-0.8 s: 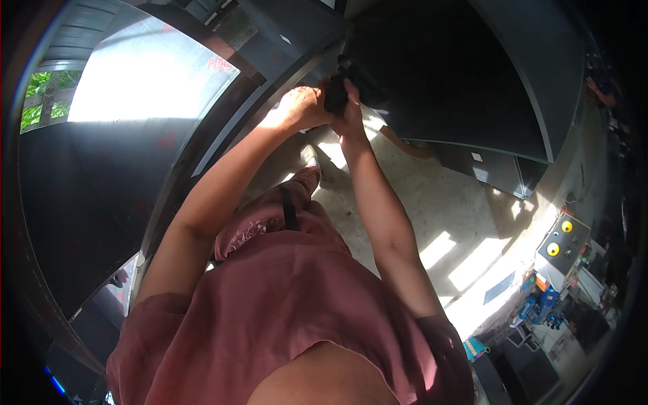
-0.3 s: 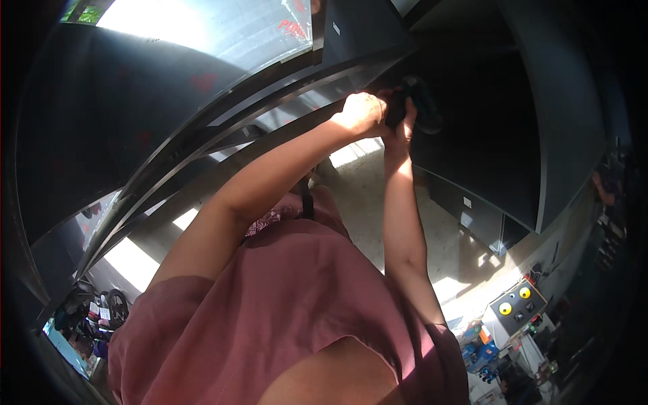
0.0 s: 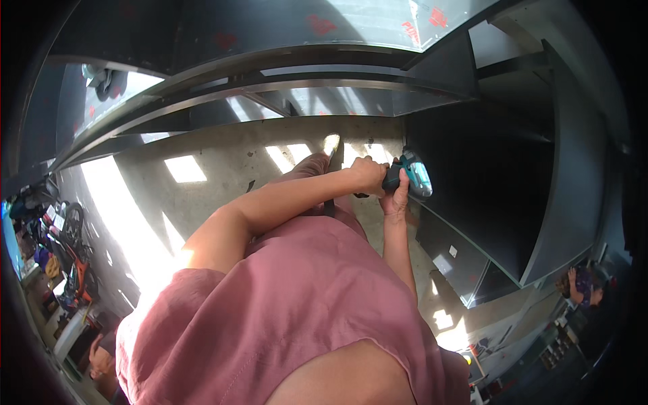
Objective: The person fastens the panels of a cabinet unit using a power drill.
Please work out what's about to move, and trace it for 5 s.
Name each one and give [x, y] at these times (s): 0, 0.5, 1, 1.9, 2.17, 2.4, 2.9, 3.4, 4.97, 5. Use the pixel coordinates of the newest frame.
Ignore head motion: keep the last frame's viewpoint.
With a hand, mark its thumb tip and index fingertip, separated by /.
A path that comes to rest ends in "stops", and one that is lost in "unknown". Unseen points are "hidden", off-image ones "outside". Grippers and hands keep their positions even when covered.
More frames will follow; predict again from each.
teal and black cordless drill: [405, 172] [319, 188] [259, 205] [240, 179] [251, 163] [257, 146] [278, 132] [260, 141] [175, 146] [174, 146]
left hand: [380, 194]/[380, 168] [322, 219]/[314, 213] [267, 230]/[276, 227] [253, 188]/[265, 193] [254, 168]/[265, 168] [258, 153]/[268, 155] [275, 140]/[284, 140] [258, 144]/[268, 142] [175, 144]/[185, 143] [175, 146]/[185, 146]
right hand: [404, 169]/[396, 160] [313, 190]/[313, 190] [256, 209]/[263, 212] [235, 188]/[247, 185] [253, 171]/[261, 167] [261, 154]/[270, 150] [287, 138]/[295, 132] [266, 145]/[275, 137] [175, 151]/[181, 137] [175, 153]/[181, 140]

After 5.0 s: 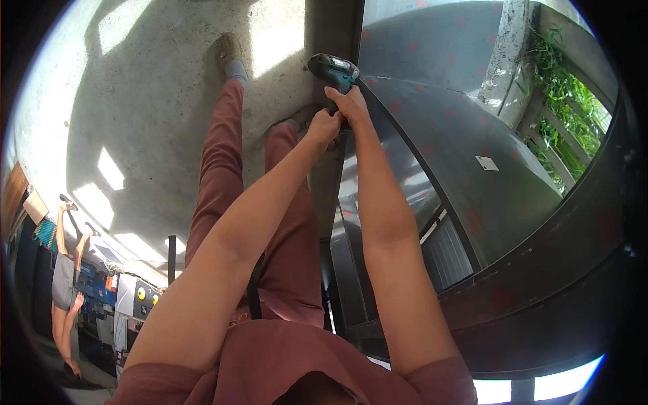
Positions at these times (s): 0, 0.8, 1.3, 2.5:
teal and black cordless drill: [337, 79] [299, 88] outside hidden
left hand: [340, 109]/[333, 118] [308, 135]/[299, 142] outside unknown
right hand: [323, 91]/[345, 89] [287, 98]/[292, 109] outside unknown

